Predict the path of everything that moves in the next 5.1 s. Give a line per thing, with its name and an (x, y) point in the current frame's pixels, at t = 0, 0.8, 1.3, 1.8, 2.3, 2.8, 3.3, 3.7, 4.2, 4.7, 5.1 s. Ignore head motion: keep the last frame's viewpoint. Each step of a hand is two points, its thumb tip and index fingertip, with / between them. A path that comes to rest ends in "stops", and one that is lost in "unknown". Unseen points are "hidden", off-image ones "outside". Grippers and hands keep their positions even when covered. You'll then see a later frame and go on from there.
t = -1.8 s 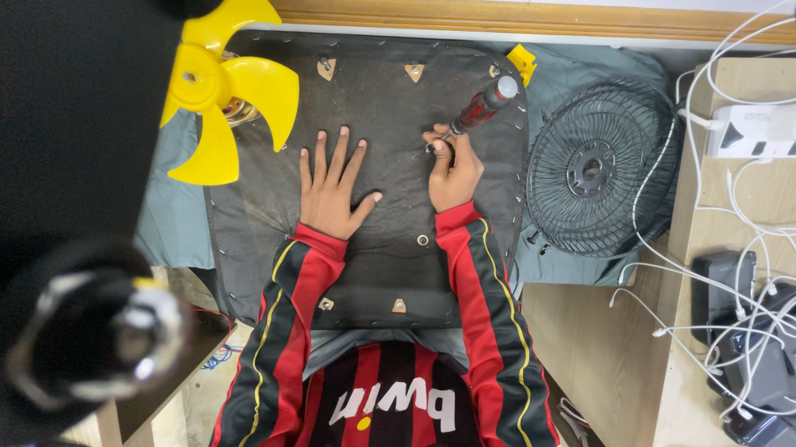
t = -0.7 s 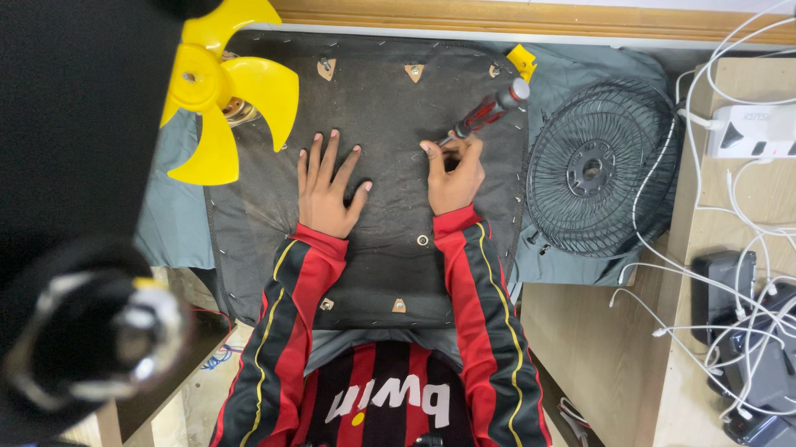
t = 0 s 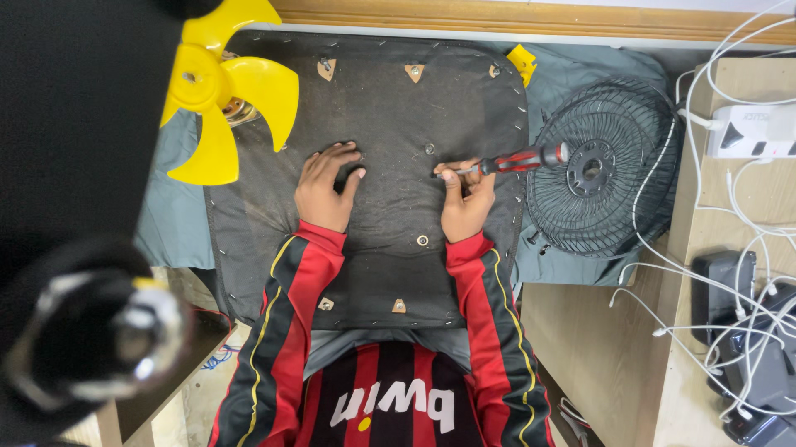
red and black screwdriver: (505, 163) (497, 167) (497, 168) (529, 188) (509, 157) (488, 134) (447, 118) (484, 136) (448, 122) stops
small black screw: (437, 175) (431, 189) (431, 189) (430, 176) (429, 162) (427, 149) (426, 149) (426, 149) hidden hidden hidden
left hand: (359, 169)/(356, 156) (357, 168)/(356, 165) (381, 191)/(377, 190) (373, 181)/(373, 179) (353, 177)/(370, 154) (395, 186)/(387, 148) (397, 185)/(388, 150) unknown
right hand: (448, 169)/(463, 166) (440, 179)/(455, 175) (440, 180)/(455, 176) (467, 178)/(488, 174) (449, 151)/(465, 150) (438, 143)/(449, 138) (425, 140)/(442, 139) (437, 144)/(435, 132) (422, 141)/(441, 138) (426, 147)/(434, 136) (428, 146)/(437, 129)

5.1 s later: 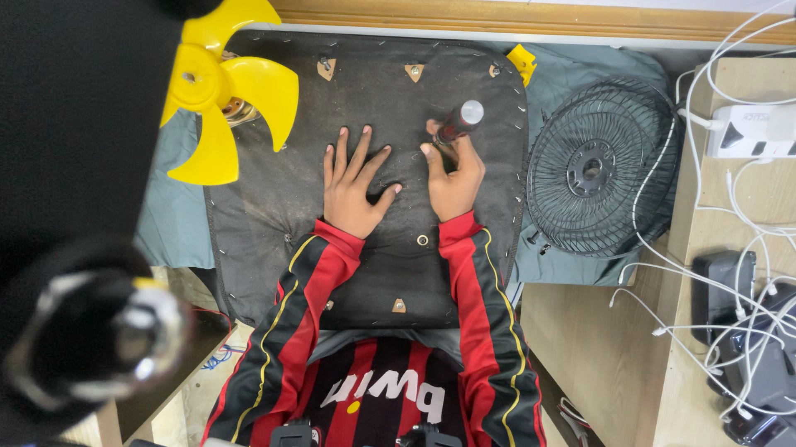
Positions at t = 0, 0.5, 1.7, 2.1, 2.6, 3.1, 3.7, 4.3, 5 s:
red and black screwdriver: (454, 127) (449, 116) (439, 121) (447, 113) (461, 139) (414, 110) (418, 143) (461, 142) (467, 138)

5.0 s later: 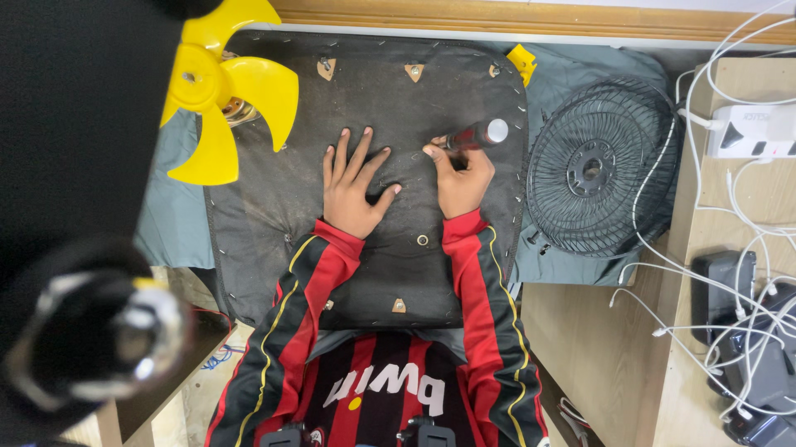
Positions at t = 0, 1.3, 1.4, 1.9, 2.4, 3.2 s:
red and black screwdriver: (468, 138) (362, 77) (366, 91) (356, 75) (381, 113) (383, 189)
left hand: (398, 186)/(387, 152) (354, 166)/(298, 122) (353, 166)/(299, 122) (353, 166)/(298, 121) (352, 166)/(302, 121) (364, 206)/(335, 163)
right hand: (430, 145)/(440, 137) (390, 124)/(393, 111) (396, 130)/(397, 116) (389, 125)/(390, 112) (409, 147)/(409, 136) (409, 218)/(409, 200)

